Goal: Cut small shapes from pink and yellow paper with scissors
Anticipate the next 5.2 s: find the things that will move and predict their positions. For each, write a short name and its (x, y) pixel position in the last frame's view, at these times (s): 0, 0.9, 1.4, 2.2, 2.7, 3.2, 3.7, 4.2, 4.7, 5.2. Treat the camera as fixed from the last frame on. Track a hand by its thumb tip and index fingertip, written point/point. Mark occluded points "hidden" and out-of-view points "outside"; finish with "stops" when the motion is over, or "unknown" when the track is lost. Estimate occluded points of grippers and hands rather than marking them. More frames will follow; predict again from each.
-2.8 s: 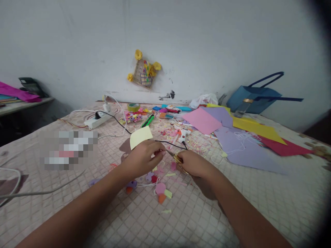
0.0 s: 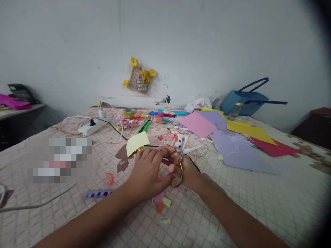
gold-handled scissors: (179, 161) (177, 159) (180, 158) (186, 150) (185, 150) (188, 152) (187, 154) stops
left hand: (171, 175)/(169, 156) (166, 169)/(166, 165) (162, 163)/(164, 161) (158, 159)/(162, 158) (159, 161)/(166, 156) (160, 167)/(167, 162) (164, 174)/(165, 168) (164, 172)/(162, 166) (161, 169)/(163, 164) (162, 170)/(164, 165)
right hand: (167, 168)/(160, 145) (166, 173)/(159, 161) (166, 169)/(163, 158) (176, 159)/(172, 150) (178, 160)/(172, 151) (181, 164)/(172, 155) (187, 166)/(172, 156) (193, 169)/(170, 158) (188, 169)/(168, 155) (184, 166)/(172, 158)

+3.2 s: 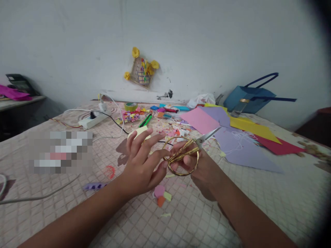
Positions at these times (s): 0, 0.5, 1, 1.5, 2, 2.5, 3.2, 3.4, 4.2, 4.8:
left hand: (162, 162)/(169, 157) (166, 169)/(167, 163) (166, 167)/(164, 161) (163, 164)/(166, 159) (164, 165)/(166, 160) (167, 171)/(169, 163) (177, 185)/(170, 172) (180, 190)/(168, 174) (175, 188)/(173, 162) (172, 176)/(173, 155)
right hand: (184, 159)/(175, 149) (191, 161)/(175, 151) (198, 165)/(173, 153) (193, 165)/(171, 150) (189, 161)/(175, 153) (190, 158)/(175, 155) (192, 160)/(176, 161) (195, 164)/(174, 163) (209, 150)/(186, 166) (188, 146)/(171, 146)

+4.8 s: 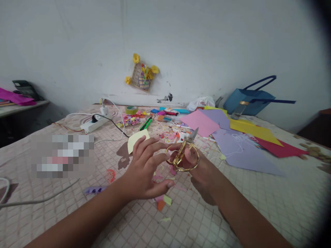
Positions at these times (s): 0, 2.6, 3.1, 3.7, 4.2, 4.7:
gold-handled scissors: (185, 147) (216, 125) (227, 111) (234, 118) (211, 116) (184, 142)
large pink paper sheet: (200, 123) (199, 121) (206, 115) (198, 121) stops
pale yellow paper sheet: (137, 139) (137, 139) (137, 139) (139, 137) (144, 131) (149, 143)
left hand: (171, 180)/(172, 158) (155, 193)/(159, 189) (176, 195)/(176, 186) (132, 141)/(135, 135) (142, 136)/(140, 140) (137, 132)/(137, 137)
right hand: (186, 149)/(171, 149) (208, 127)/(210, 125) (219, 116)/(222, 114) (226, 119)/(230, 117) (191, 118)/(197, 119) (169, 151)/(172, 145)

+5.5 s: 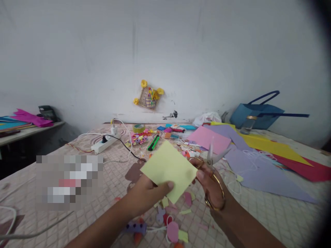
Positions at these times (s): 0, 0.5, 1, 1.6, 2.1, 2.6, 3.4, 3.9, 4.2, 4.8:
gold-handled scissors: (210, 169) (185, 201) (184, 200) (184, 197) (182, 194) (181, 194) (185, 187) (204, 177) (215, 185) (217, 176)
pale yellow paper sheet: (169, 171) (159, 159) (161, 161) (163, 160) (161, 160) (160, 160) (148, 148) (170, 177) (178, 177) (181, 170)
left hand: (174, 183)/(175, 175) (161, 172)/(164, 167) (164, 175)/(169, 167) (163, 175)/(168, 163) (163, 174)/(167, 163) (163, 173)/(166, 161) (155, 165)/(154, 162) (155, 171)/(151, 175) (164, 177)/(157, 176) (178, 182)/(181, 182)
right hand: (199, 174)/(189, 169) (175, 214)/(179, 207) (173, 210)/(179, 208) (171, 203)/(186, 208) (172, 200)/(186, 208) (172, 199)/(185, 211) (177, 193)/(184, 197) (181, 199)/(191, 178) (188, 183)/(192, 183) (191, 173)/(192, 169)

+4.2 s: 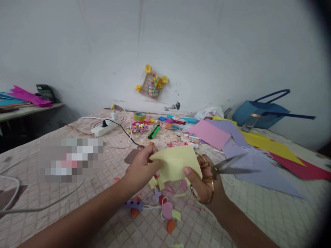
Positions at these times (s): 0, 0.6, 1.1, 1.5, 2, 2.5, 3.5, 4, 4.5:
gold-handled scissors: (213, 172) (216, 165) (185, 171) (180, 182) (180, 178) (180, 177) stops
pale yellow paper sheet: (177, 163) (180, 157) (161, 133) (169, 141) (171, 143) (169, 143) (176, 147) (177, 148) (166, 147)
left hand: (163, 162)/(156, 160) (177, 167)/(179, 168) (161, 147)/(157, 151) (168, 158)/(164, 163) (169, 160)/(165, 166) (166, 155)/(164, 163) (168, 159)/(166, 171) (170, 161)/(168, 174) (169, 162)/(169, 171)
right hand: (186, 169)/(190, 169) (190, 160)/(191, 157) (173, 173)/(181, 178) (167, 186)/(176, 188) (168, 182)/(180, 189) (169, 180)/(179, 189) (172, 181)/(182, 191) (171, 180)/(178, 189) (171, 179)/(180, 188)

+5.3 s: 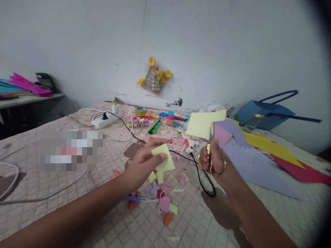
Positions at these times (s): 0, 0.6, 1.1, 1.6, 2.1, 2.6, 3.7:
gold-handled scissors: (210, 147) (233, 148) (194, 168) (188, 168) (185, 179) (183, 177) (181, 173)
pale yellow paper sheet: (205, 124) (221, 141) (236, 157) stops
small pale yellow paper square: (163, 158) (165, 157) (173, 165) (162, 152) (166, 152) (166, 155) (165, 155)
left hand: (166, 153)/(167, 163) (170, 155)/(168, 165) (179, 168)/(176, 170) (169, 155)/(166, 154) (170, 158)/(164, 164) (171, 160)/(165, 166) (171, 160)/(166, 167)
right hand: (216, 140)/(207, 159) (247, 136)/(232, 144) (174, 173)/(176, 179) (179, 170)/(181, 179) (171, 186)/(174, 180) (169, 181)/(178, 183) (176, 179)/(176, 185)

